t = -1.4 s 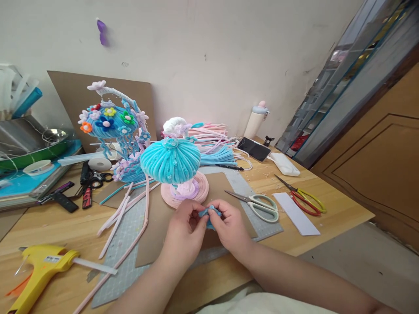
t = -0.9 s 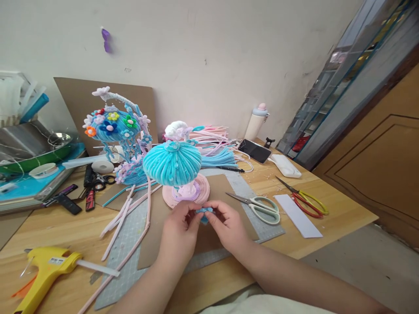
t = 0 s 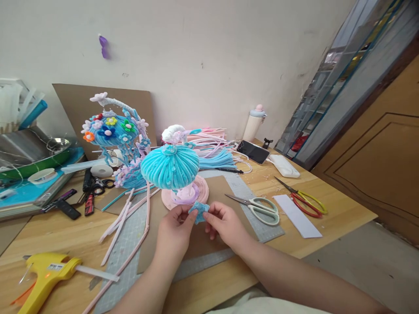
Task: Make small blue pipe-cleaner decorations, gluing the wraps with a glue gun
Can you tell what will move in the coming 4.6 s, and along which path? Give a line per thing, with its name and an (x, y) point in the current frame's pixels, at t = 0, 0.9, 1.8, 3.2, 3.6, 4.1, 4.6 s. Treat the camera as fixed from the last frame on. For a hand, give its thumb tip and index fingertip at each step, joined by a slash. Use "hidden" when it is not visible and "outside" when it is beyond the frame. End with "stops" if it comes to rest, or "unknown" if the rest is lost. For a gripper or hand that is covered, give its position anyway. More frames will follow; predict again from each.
small blue pipe-cleaner star: (200, 211) (201, 216) (205, 211) (208, 237) (203, 211) (202, 214) (203, 218)
left hand: (198, 208)/(197, 210) (190, 220)/(203, 210) (197, 209)/(201, 210) (207, 224)/(199, 233) (198, 211)/(196, 213) (199, 212)/(203, 212) (203, 216)/(207, 214)
right hand: (202, 212)/(207, 217) (210, 211)/(204, 214) (210, 209)/(208, 211) (207, 220)/(208, 222) (209, 201)/(203, 205) (207, 214)/(201, 216) (206, 217)/(200, 214)

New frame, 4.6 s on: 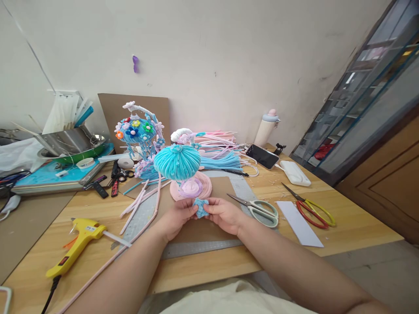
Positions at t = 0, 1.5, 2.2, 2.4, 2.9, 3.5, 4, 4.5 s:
left hand: (201, 206)/(205, 205) (196, 198)/(201, 202) (188, 190)/(199, 198) (196, 199)/(198, 200) (199, 203)/(198, 202) (203, 205)/(198, 216) (204, 207)/(204, 218) (198, 201)/(201, 213)
right hand: (203, 207)/(199, 205) (202, 206)/(200, 207) (206, 199)/(202, 198) (206, 201)/(201, 199) (203, 206)/(201, 199) (204, 206)/(200, 203) (207, 196)/(202, 201) (205, 203)/(201, 208)

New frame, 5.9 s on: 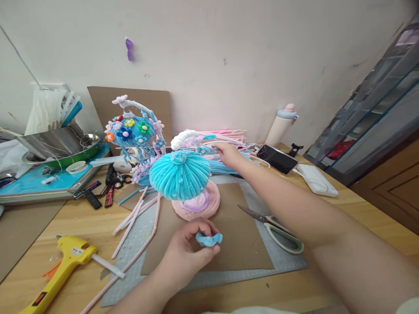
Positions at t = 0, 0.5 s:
small blue pipe-cleaner star: (209, 239) (210, 249)
left hand: (220, 247)/(210, 242) (229, 267)/(215, 255)
right hand: (216, 151)/(211, 149) (253, 178)/(246, 179)

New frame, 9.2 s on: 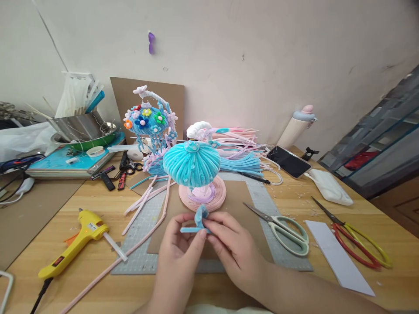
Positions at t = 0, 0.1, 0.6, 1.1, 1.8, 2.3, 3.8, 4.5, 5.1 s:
small blue pipe-cleaner star: (201, 216) (200, 218) (194, 219) (202, 228) (199, 236) (200, 237) (200, 235) (204, 236) (199, 235)
long blue pipe cleaner: (204, 230) (196, 232) (205, 239) (223, 218) (215, 226) (212, 227) (209, 227) (211, 226) (218, 222)
left hand: (207, 229)/(197, 219) (207, 227)/(196, 217) (198, 223)/(193, 219) (200, 226)/(209, 217) (198, 234)/(197, 230) (199, 235)/(199, 232) (198, 238)/(201, 223) (198, 237)/(207, 231) (194, 233)/(200, 227)
right hand: (213, 238)/(199, 223) (214, 236)/(197, 224) (217, 241)/(200, 236) (236, 223)/(222, 216) (227, 230)/(217, 228) (226, 231)/(212, 228) (226, 234)/(209, 227) (224, 230)/(212, 227) (231, 240)/(221, 229)

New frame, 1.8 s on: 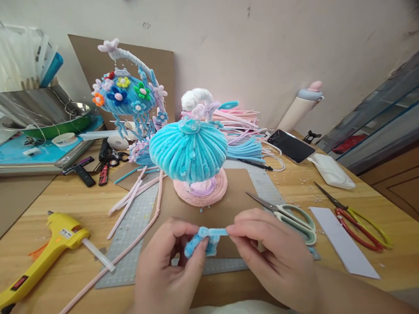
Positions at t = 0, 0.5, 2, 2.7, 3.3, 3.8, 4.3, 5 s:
small blue pipe-cleaner star: (202, 242) (203, 244) (204, 242) (208, 240) (202, 241) (197, 237) (223, 224) (249, 298)
long blue pipe cleaner: (224, 232) (219, 232) (214, 230) (216, 228) (226, 225) (268, 216) (260, 172) (234, 232)
left hand: (200, 239)/(199, 235) (202, 240)/(202, 238) (200, 243)/(205, 227) (199, 241)/(211, 235) (194, 238)/(203, 232) (189, 228)/(186, 223) (210, 242)/(215, 227) (250, 312)/(259, 279)
right hand: (238, 235)/(227, 236) (237, 236)/(221, 236) (236, 239)/(215, 232) (232, 232)/(217, 230) (246, 249)/(234, 239) (209, 269)/(201, 244) (228, 221)/(221, 218) (245, 303)/(221, 284)

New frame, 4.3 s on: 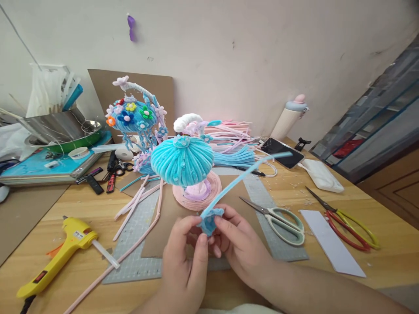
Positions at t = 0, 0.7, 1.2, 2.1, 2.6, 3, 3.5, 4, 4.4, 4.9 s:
small blue pipe-cleaner star: (211, 222) (229, 280) outside outside hidden outside (188, 267) stops
long blue pipe cleaner: (241, 177) (220, 227) (217, 256) (306, 241) hidden hidden (112, 260) (125, 259) (85, 295) (79, 300)
left hand: (200, 237)/(203, 223) (228, 288)/(236, 263) outside outside unknown
right hand: (214, 218)/(210, 217) (224, 281)/(210, 274) unknown

